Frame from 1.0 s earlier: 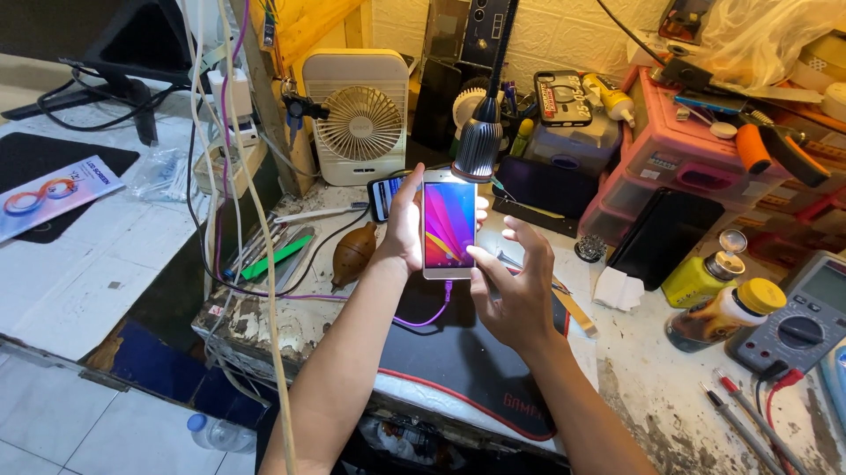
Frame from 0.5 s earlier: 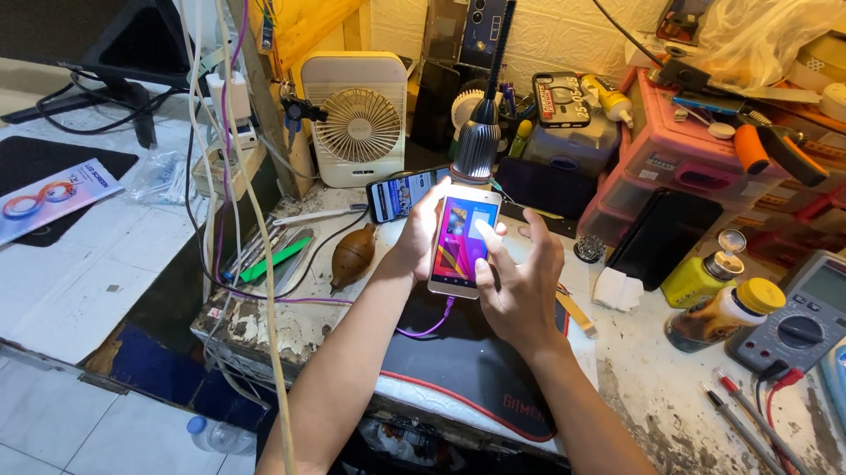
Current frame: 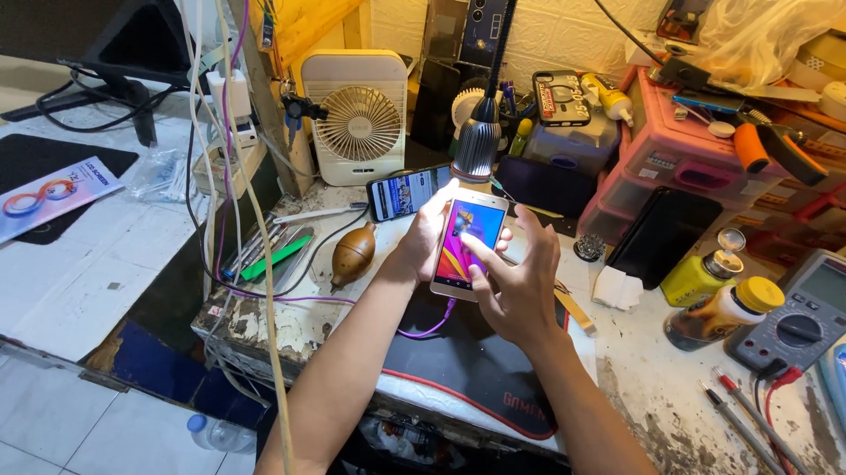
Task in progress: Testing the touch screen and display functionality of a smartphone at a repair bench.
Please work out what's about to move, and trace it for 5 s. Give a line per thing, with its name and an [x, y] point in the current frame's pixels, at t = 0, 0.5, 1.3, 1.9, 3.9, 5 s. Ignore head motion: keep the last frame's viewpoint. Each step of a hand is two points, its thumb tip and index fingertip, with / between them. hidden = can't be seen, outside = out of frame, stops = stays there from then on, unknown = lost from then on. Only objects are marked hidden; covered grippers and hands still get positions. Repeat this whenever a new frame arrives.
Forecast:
white and gold smartphone: [468, 244] [469, 246] [469, 249] [457, 233] stops
left hand: [462, 178]/[496, 207] [457, 180]/[491, 202] [462, 177]/[490, 202] [440, 167]/[475, 187] [433, 172]/[473, 192] [432, 170]/[472, 191]
right hand: [478, 263]/[474, 232] [487, 261]/[488, 238] [505, 250]/[512, 212] [467, 274]/[494, 221] unknown

